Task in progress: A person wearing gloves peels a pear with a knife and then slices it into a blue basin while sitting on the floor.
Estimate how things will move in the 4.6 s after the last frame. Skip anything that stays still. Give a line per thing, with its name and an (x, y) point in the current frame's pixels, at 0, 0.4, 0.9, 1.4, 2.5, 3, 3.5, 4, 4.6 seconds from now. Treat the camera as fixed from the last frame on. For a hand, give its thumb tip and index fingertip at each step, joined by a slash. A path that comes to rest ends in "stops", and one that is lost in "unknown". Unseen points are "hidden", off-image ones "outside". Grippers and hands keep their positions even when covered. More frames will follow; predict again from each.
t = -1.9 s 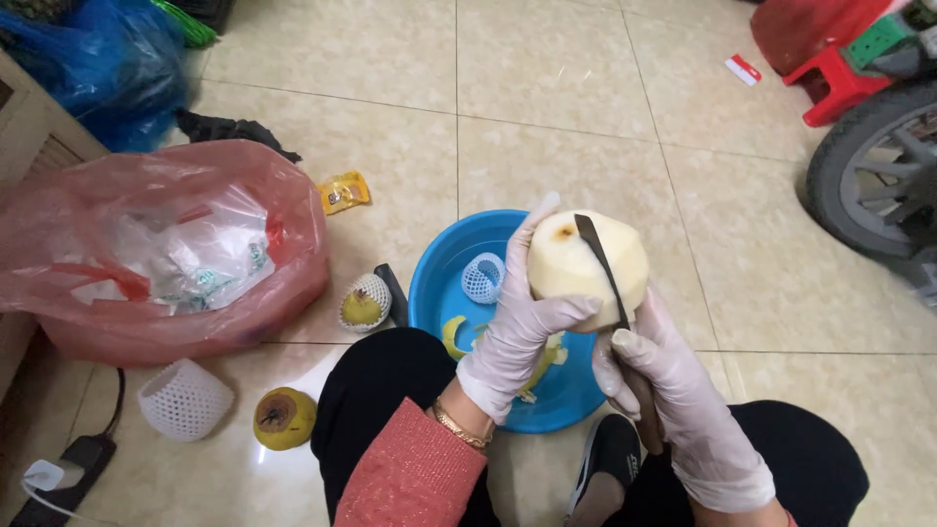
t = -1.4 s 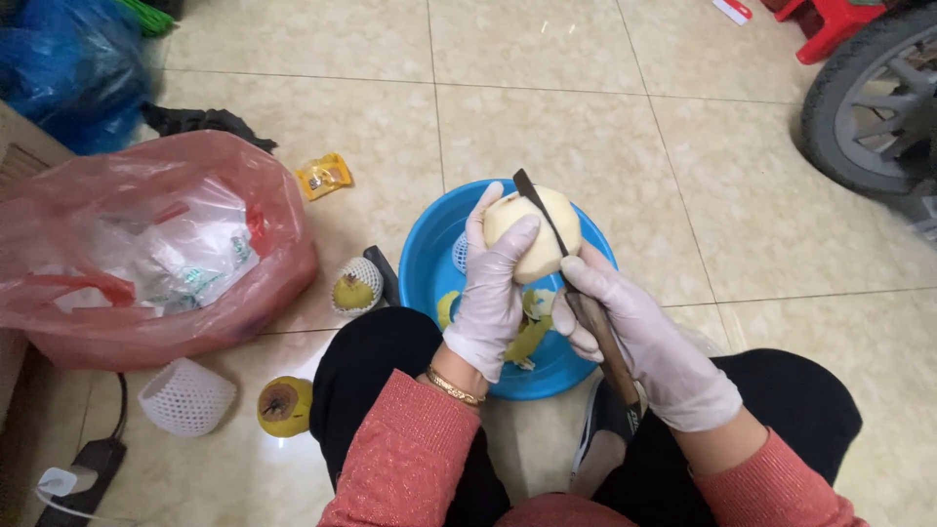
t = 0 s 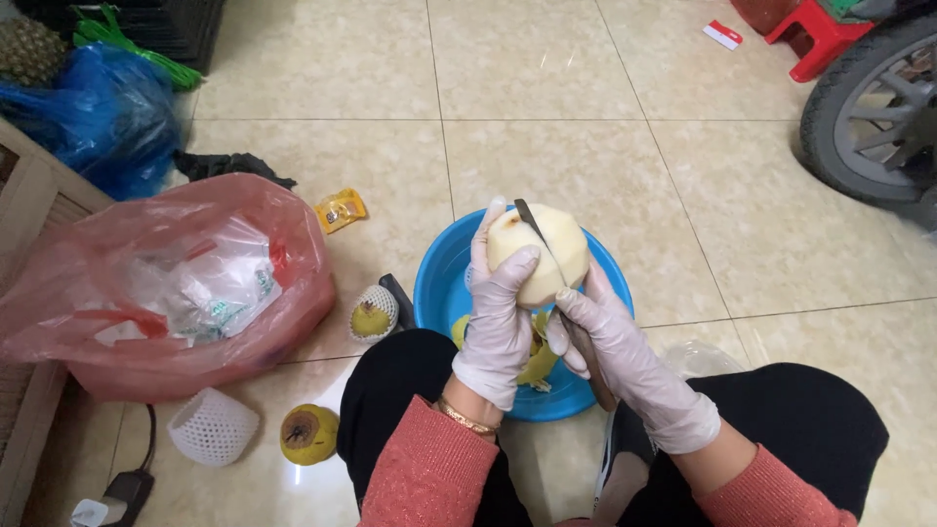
peeled pear: (537, 252) (539, 250) (512, 230) (565, 249) (576, 260) (573, 256) (579, 254) (573, 257) (580, 262)
wooden-handled knife: (567, 303) (565, 303) (793, 281) (588, 311) (598, 338) (602, 338) (600, 318) stops
left hand: (537, 252)/(492, 204) (542, 254)/(489, 198) (513, 246)/(473, 189) (520, 250)/(538, 218) (577, 308)/(550, 207) (596, 339)/(544, 200) (600, 314)/(542, 200) (592, 290)/(526, 203) (570, 285)/(551, 202)
right hand: (561, 288)/(566, 237) (567, 289)/(561, 248) (775, 301)/(712, 296) (581, 334)/(604, 230) (597, 368)/(618, 260) (607, 358)/(614, 254) (602, 332)/(621, 243) (593, 323)/(615, 257) (601, 332)/(609, 257)

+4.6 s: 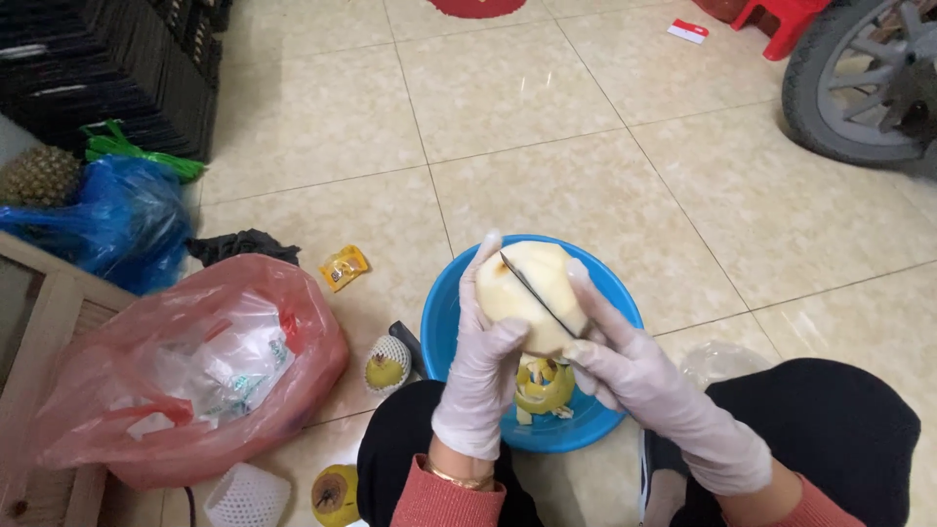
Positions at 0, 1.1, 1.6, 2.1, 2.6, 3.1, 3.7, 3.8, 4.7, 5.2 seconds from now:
peeled pear: (530, 296) (522, 313) (535, 314) (546, 315) (603, 311) (619, 318) (572, 306) (576, 312) (550, 306) (554, 312)
wooden-handled knife: (575, 338) (597, 341) outside (789, 422) (847, 368) (706, 372) (682, 376) (699, 363) (605, 377) (600, 390)
pear slice: hidden (576, 286) outside (767, 406) hidden hidden hidden hidden hidden hidden
left hand: (519, 323)/(497, 240) (484, 345)/(489, 272) unknown
right hand: (577, 353)/(572, 277) (604, 349)/(564, 276) outside (794, 391)/(772, 398) (864, 342)/(837, 339) (724, 393)/(665, 319) (665, 403)/(631, 301) (713, 387)/(654, 299) (603, 403)/(600, 302) (599, 418)/(597, 313)

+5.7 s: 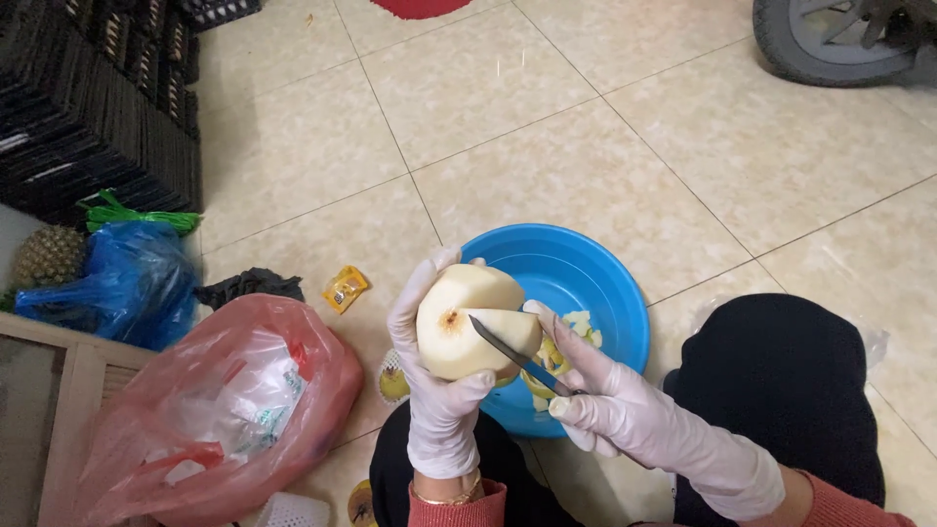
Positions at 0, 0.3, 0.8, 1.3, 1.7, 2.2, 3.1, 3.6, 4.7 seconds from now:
peeled pear: (473, 322) (485, 321) (509, 314) (514, 314) (514, 320) (512, 318) (578, 351) (583, 354) (572, 347)
wooden-handled knife: (549, 381) (554, 380) (557, 360) (562, 354) (591, 356) (638, 328) (733, 325) (676, 343) (643, 337)
pear slice: hidden hidden hidden hidden (571, 295) (571, 269) (664, 269) (619, 302) (594, 272)
left hand: (497, 378)/(430, 271) (500, 374)/(439, 269) (490, 339)/(467, 260) (494, 314)/(480, 281) (493, 322)/(501, 276) (475, 316)/(493, 275) (540, 344)/(579, 283) (543, 359)/(592, 288) (538, 353)/(551, 271)
right hand: (558, 402)/(538, 308) (551, 401)/(541, 303) (557, 377)/(551, 293) (562, 360)/(563, 284) (599, 335)/(556, 281) (655, 283)/(665, 363) (748, 291)/(744, 339) (669, 294)/(697, 370) (630, 349)/(620, 267)

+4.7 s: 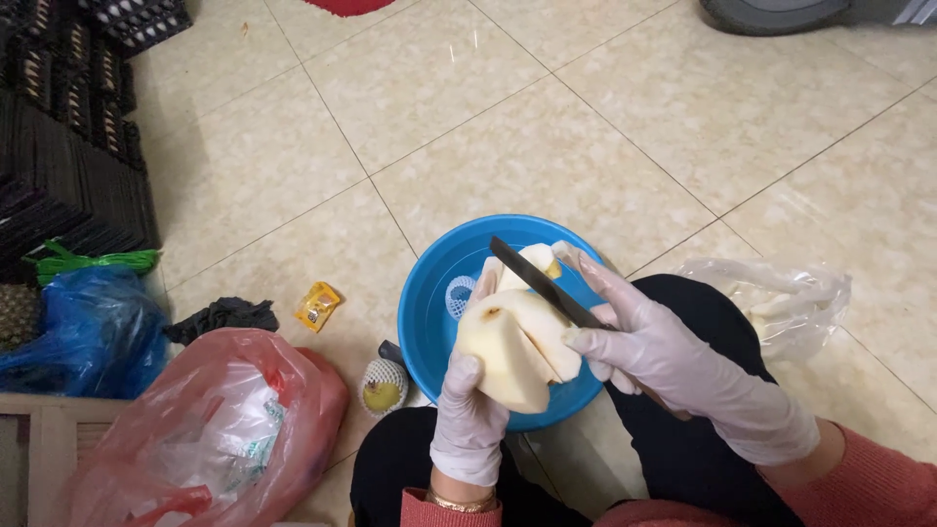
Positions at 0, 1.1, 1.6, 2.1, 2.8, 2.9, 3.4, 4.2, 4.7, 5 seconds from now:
peeled pear: (515, 346) (526, 374) (477, 364) (466, 381) (505, 384) (476, 377) (436, 326) (363, 360) (378, 333) (381, 336)
wooden-handled knife: (589, 324) (581, 298) (589, 314) (559, 323) (660, 302) (740, 291) (764, 300) (464, 384) (451, 382) (459, 381)
pear slice: (529, 268) (519, 281) (481, 275) (478, 288) (608, 283) (677, 256) hidden hidden hidden hidden
left hand: (475, 360)/(492, 270) (480, 392)/(506, 290) (428, 380)/(456, 300) (474, 355)/(474, 300) (494, 328)/(526, 330) (477, 325)/(484, 309) (393, 336)/(406, 271) (295, 384)/(356, 312) (318, 365)/(375, 289) (325, 369)/(364, 293)
right hand: (574, 339)/(562, 256) (563, 315)/(557, 254) (558, 281)/(526, 261) (530, 302)/(504, 272) (649, 281)/(611, 232) (721, 264)/(701, 216) (748, 285)/(756, 279) (471, 419)/(427, 325) (443, 407)/(425, 318) (449, 404)/(430, 324)

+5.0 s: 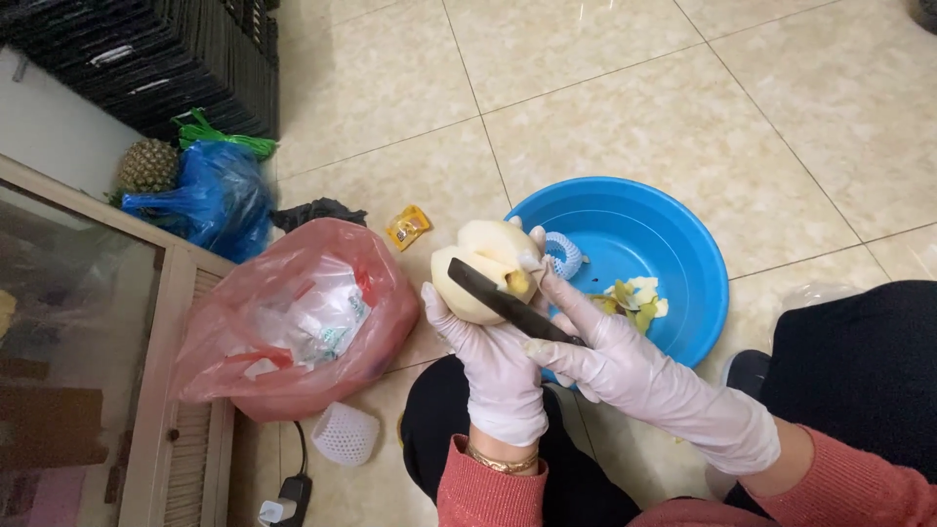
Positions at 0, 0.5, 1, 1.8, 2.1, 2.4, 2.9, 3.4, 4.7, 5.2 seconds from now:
peeled pear: (485, 271) (479, 276) (478, 278) (513, 262) (512, 265) (512, 265) (513, 264) (509, 268) stops
wooden-handled knife: (549, 331) (541, 321) (605, 351) (599, 336) (600, 337) (595, 338) (592, 334) (597, 369) (574, 337) (575, 334)
left hand: (431, 287)/(475, 227) (432, 294)/(469, 240) (430, 288)/(454, 243) (466, 263)/(504, 234) (452, 257)/(494, 244) (454, 258)/(497, 245) (463, 268)/(491, 246) (455, 269)/(500, 229) (461, 291)/(509, 222) (459, 291)/(485, 223)
right hand: (538, 349)/(529, 271) (541, 341)/(522, 286) (571, 317)/(539, 272) (599, 298)/(557, 242) (597, 291)/(563, 244) (590, 296)/(560, 242) (588, 286)/(558, 235) (568, 340)/(567, 256) (569, 344)/(564, 261) (570, 347)/(573, 256)

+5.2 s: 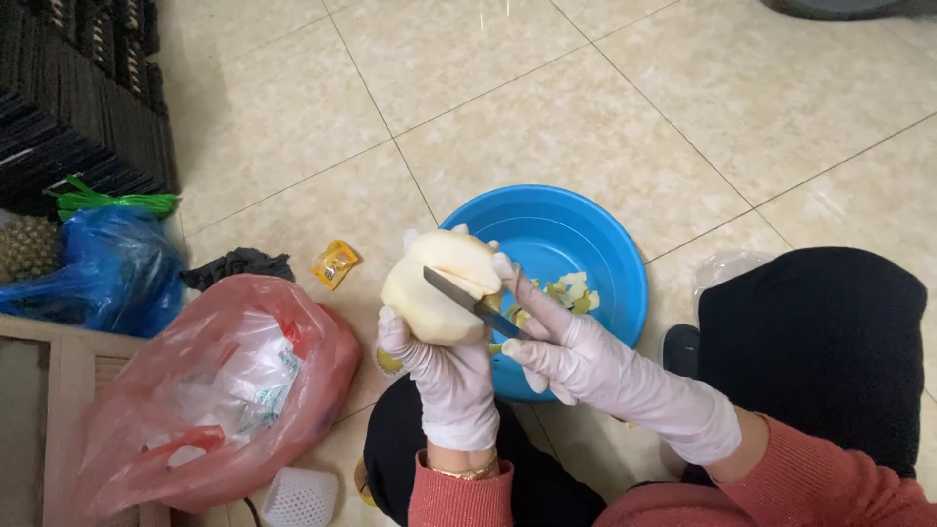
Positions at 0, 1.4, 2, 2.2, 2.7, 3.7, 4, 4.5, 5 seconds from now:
peeled pear: (441, 285) (452, 285) (453, 286) (454, 285) (446, 284) (447, 286) (451, 284) (453, 282) (460, 292)
wooden-handled knife: (515, 334) (554, 343) (543, 345) (547, 346) (548, 344) (525, 335) (520, 323) (535, 328) (607, 296)
left hand: (393, 310)/(412, 239) (402, 298)/(448, 243) (403, 296)/(449, 243) (411, 299)/(442, 256) (406, 306)/(427, 264) (403, 307)/(436, 253) (408, 305)/(440, 258) (414, 303)/(433, 259) (439, 308)/(410, 263)
right hand: (512, 348)/(503, 259) (554, 310)/(511, 248) (543, 313)/(502, 259) (547, 305)/(503, 256) (547, 299)/(499, 260) (516, 326)/(496, 268) (516, 323)/(493, 276) (532, 308)/(501, 271) (608, 275)/(572, 231)

